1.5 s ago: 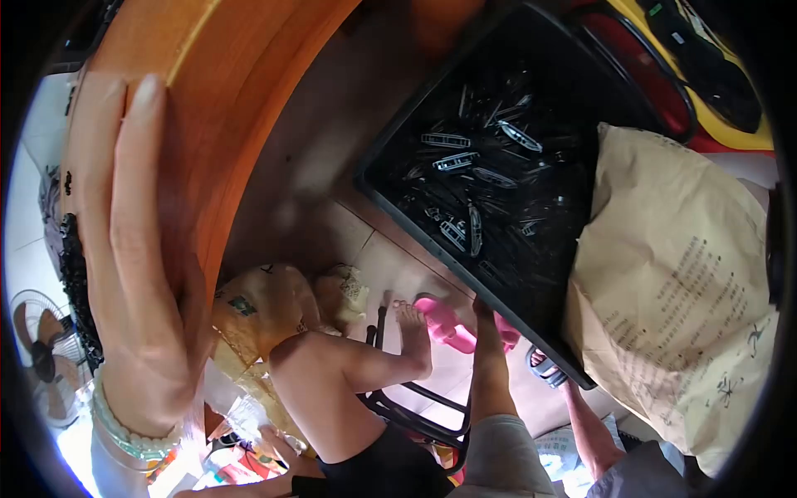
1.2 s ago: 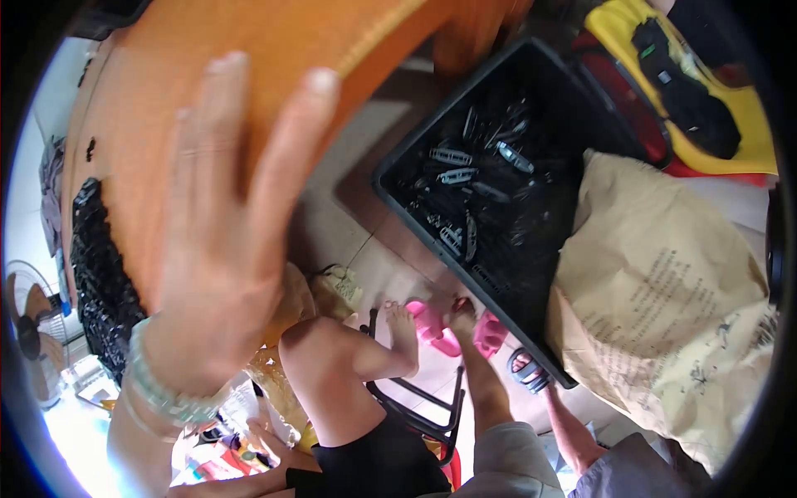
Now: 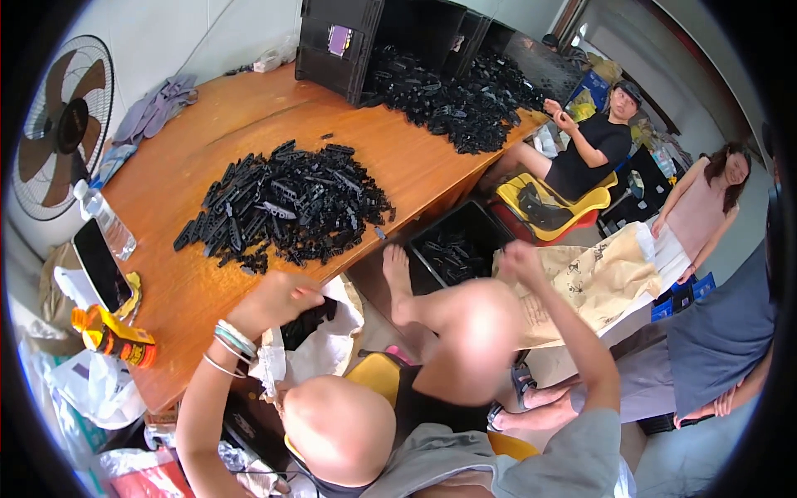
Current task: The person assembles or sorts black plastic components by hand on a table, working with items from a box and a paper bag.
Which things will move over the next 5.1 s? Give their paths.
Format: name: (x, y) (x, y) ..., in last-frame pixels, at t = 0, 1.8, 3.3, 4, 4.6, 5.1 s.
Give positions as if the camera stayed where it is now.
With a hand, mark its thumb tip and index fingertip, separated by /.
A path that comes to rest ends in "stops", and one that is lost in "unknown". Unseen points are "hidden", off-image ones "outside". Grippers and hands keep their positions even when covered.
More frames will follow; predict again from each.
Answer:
black oblong plastic housing: hidden (190, 226) (284, 313) (302, 332) hidden hidden
small black plastic insert: hidden (395, 108) (293, 305) (305, 328) hidden hidden
black oblong plastic housing: hidden hidden (227, 233) (227, 233) (218, 233) (280, 294)
small black plastic insert: hidden hidden hidden hidden (308, 258) (303, 283)
left hand: (311, 302)/(308, 291) (222, 242)/(217, 222) (298, 316)/(285, 306) (279, 330)/(272, 324) (229, 240)/(212, 246) (292, 311)/(276, 297)
right hand: (493, 259)/(493, 259) (399, 113)/(399, 111) (310, 301)/(296, 293) (310, 328)/(304, 321) (309, 264)/(307, 257) (312, 285)/(308, 272)

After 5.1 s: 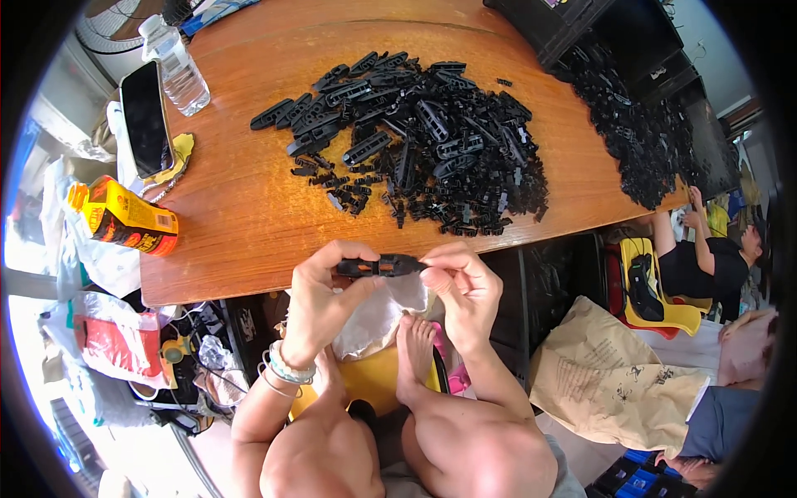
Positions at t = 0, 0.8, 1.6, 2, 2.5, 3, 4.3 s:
black oblong plastic housing: (375, 265) (385, 285) (366, 300) hidden hidden hidden hidden
small black plastic insert: (411, 264) (391, 282) (371, 299) hidden hidden hidden hidden
black oblong plastic housing: hidden hidden (370, 145) (370, 145) (370, 146) (376, 186) (379, 258)
small black plastic insert: hidden hidden hidden (467, 230) (459, 239) (419, 221) (390, 258)
left hand: (375, 284)/(365, 257) (391, 300)/(378, 265) (348, 267)/(336, 253) (361, 147)/(355, 136) (351, 149)/(349, 140) (353, 199)/(356, 173) (387, 272)/(386, 247)
right hand: (421, 273)/(425, 255) (407, 281)/(408, 275) (384, 297)/(384, 284) (468, 241)/(472, 229) (465, 249)/(470, 244) (424, 232)/(424, 216) (407, 264)/(402, 253)

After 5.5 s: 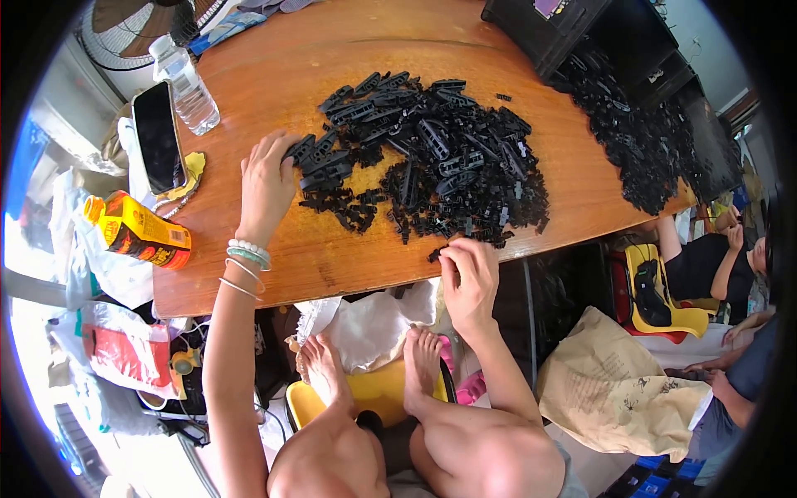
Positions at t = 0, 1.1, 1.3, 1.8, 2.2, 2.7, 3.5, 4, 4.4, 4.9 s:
black oblong plastic housing: (294, 148) (386, 274) (391, 284) (387, 295) (390, 306) hidden hidden hidden hidden hidden
small black plastic insert: (437, 254) (418, 283) (410, 281) (397, 296) (394, 307) hidden hidden hidden hidden hidden
black oblong plastic housing: hidden (325, 176) (325, 176) (325, 176) (325, 176) (323, 171) (366, 261) (375, 269) hidden hidden
small black plastic insert: hidden hidden hidden hidden hidden (392, 213) (381, 258) (381, 269) hidden hidden
black oblong plastic housing: hidden (324, 162) (324, 162) (324, 162) (324, 162) (324, 162) (324, 162) (324, 162) (327, 159) (315, 197)
left hand: (290, 159)/(294, 143) (362, 261)/(376, 260) (393, 304)/(391, 270) (389, 308)/(392, 284) (381, 311)/(386, 290) (322, 177)/(314, 168) (376, 271)/(372, 251) (375, 275)/(374, 259) (321, 165)/(319, 159) (306, 201)/(296, 193)
right hand: (447, 256)/(450, 253) (437, 291)/(441, 281) (428, 296)/(429, 285) (412, 306)/(409, 286) (404, 322)/(401, 300) (397, 211)/(400, 208) (392, 261)/(388, 247) (389, 283)/(388, 263) (388, 260)/(396, 247) (400, 239)/(399, 233)

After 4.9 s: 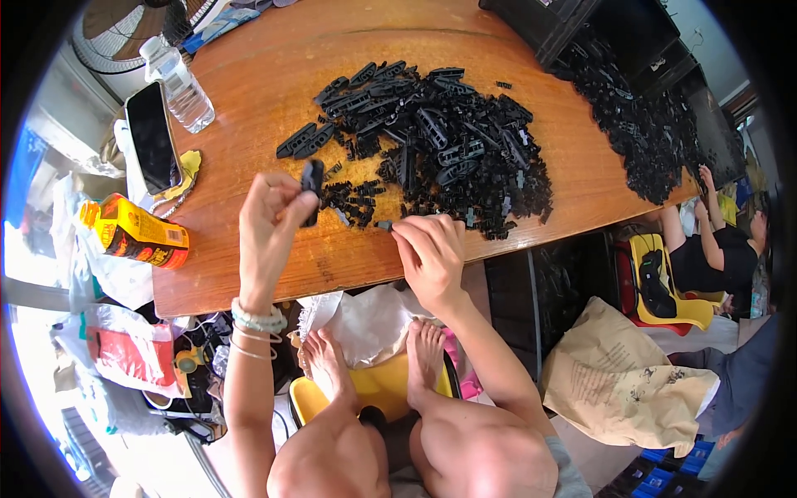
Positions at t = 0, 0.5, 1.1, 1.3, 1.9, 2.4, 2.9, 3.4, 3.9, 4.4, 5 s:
black oblong plastic housing: (311, 190) (361, 264) (360, 270) (372, 280) hidden hidden hidden hidden hidden hidden hidden
small black plastic insert: (385, 225) (378, 259) (373, 267) (376, 278) hidden hidden hidden hidden hidden hidden hidden
black oblong plastic housing: (314, 141) (314, 141) (314, 141) (314, 141) (312, 142) (347, 209) (382, 285) (384, 293) (374, 287) hidden hidden
small black plastic insert: hidden hidden hidden hidden (449, 224) (439, 232) (396, 279) (393, 290) (381, 286) hidden hidden
black oblong plastic housing: (296, 139) (296, 139) (296, 139) (296, 139) (296, 139) (296, 139) (296, 139) (296, 139) (296, 139) (296, 139) (374, 252)
left hand: (304, 195)/(293, 187) (373, 276)/(371, 253) (372, 282)/(367, 255) (370, 294)/(365, 262) (305, 162)/(302, 146) (322, 218)/(318, 198) (385, 299)/(378, 272) (393, 306)/(387, 279) (373, 293)/(370, 278) (288, 150)/(279, 125) (370, 271)/(364, 239)
right hand: (401, 231)/(399, 225) (400, 264)/(399, 255) (389, 278)/(389, 257) (384, 293)/(388, 264) (452, 239)/(453, 226) (448, 243)/(448, 232) (413, 276)/(413, 267) (410, 285)/(408, 280) (393, 297)/(390, 274) (444, 245)/(455, 231) (456, 246)/(461, 238)

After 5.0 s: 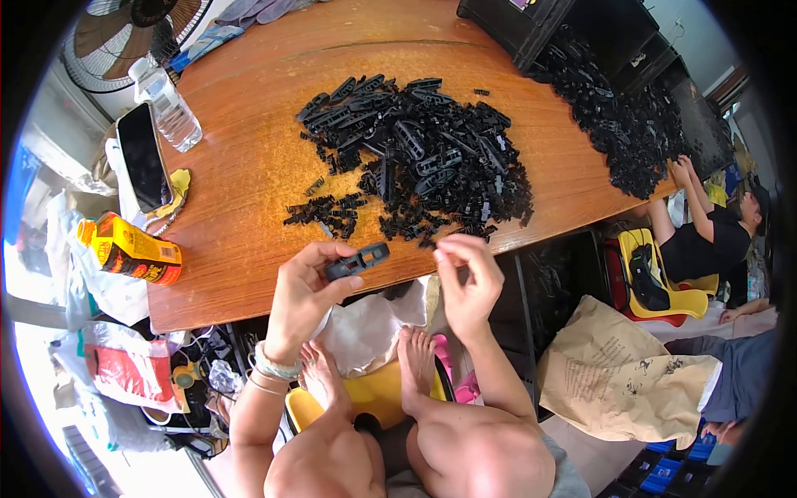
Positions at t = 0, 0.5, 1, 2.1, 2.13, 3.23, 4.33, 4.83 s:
black oblong plastic housing: (357, 261) (377, 279) (358, 290) hidden hidden hidden hidden hidden
small black plastic insert: (428, 244) (386, 280) (376, 287) hidden hidden hidden hidden hidden
black oblong plastic housing: hidden hidden hidden (341, 184) (337, 187) (370, 276) hidden hidden
small black plastic insert: hidden hidden hidden (428, 223) (431, 223) (384, 273) hidden hidden
black oblong plastic housing: hidden hidden hidden hidden hidden hidden (333, 156) (391, 257)
small black plastic insert: hidden hidden hidden hidden hidden hidden (464, 243) (418, 257)
left hand: (356, 280)/(350, 250) (378, 303)/(371, 277) (372, 299)/(364, 283) (344, 196)/(342, 170) (335, 199)/(330, 170) (377, 287)/(365, 272) (331, 158)/(332, 149) (380, 269)/(379, 244)
right hand: (439, 253)/(443, 244) (400, 283)/(400, 274) (392, 299)/(388, 286) (435, 231)/(439, 223) (438, 230)/(442, 222) (399, 279)/(400, 257) (470, 250)/(476, 244) (437, 265)/(438, 252)

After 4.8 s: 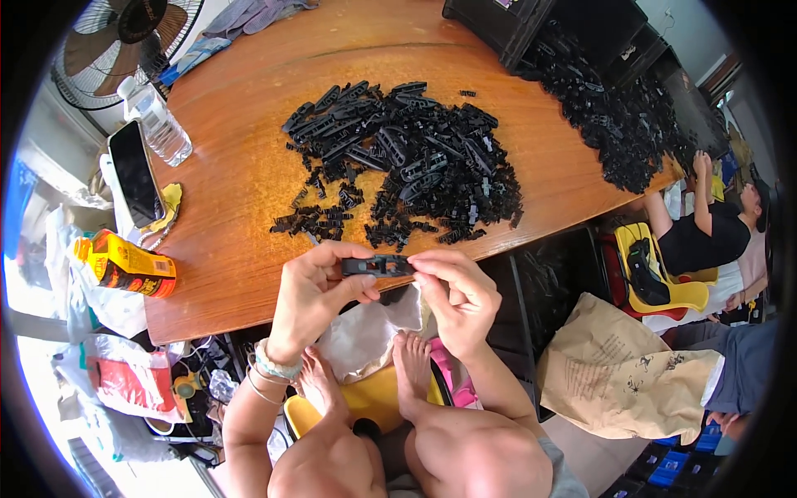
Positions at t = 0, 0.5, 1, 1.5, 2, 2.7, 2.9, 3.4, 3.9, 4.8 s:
black oblong plastic housing: (375, 265) (380, 288) (379, 291) (405, 283) hidden hidden hidden hidden hidden hidden
small black plastic insert: (401, 264) (386, 283) (385, 289) (411, 283) hidden hidden hidden hidden hidden hidden
black oblong plastic housing: hidden hidden hidden hidden (372, 142) (387, 269) (394, 295) (376, 295) (369, 312) hidden
small black plastic insert: hidden hidden hidden hidden (476, 230) (429, 267) (400, 287) (385, 294) (374, 312) hidden
small black plastic insert: hidden hidden hidden hidden hidden (289, 274) (289, 274) (289, 274) (289, 274) (361, 274)
left hand: (365, 277)/(363, 252) (383, 300)/(372, 270) (376, 298)/(366, 278) (408, 282)/(396, 258) (361, 156)/(366, 138) (372, 293)/(364, 276) (387, 308)/(374, 275) (382, 304)/(360, 287) (352, 305)/(339, 293) (315, 152)/(308, 152)
right hand: (421, 272)/(421, 259) (404, 284)/(401, 271) (399, 299)/(394, 276) (423, 290)/(419, 275) (473, 242)/(479, 228) (439, 273)/(435, 256) (410, 287)/(403, 273) (407, 296)/(401, 281) (388, 314)/(383, 296) (372, 278)/(371, 266)

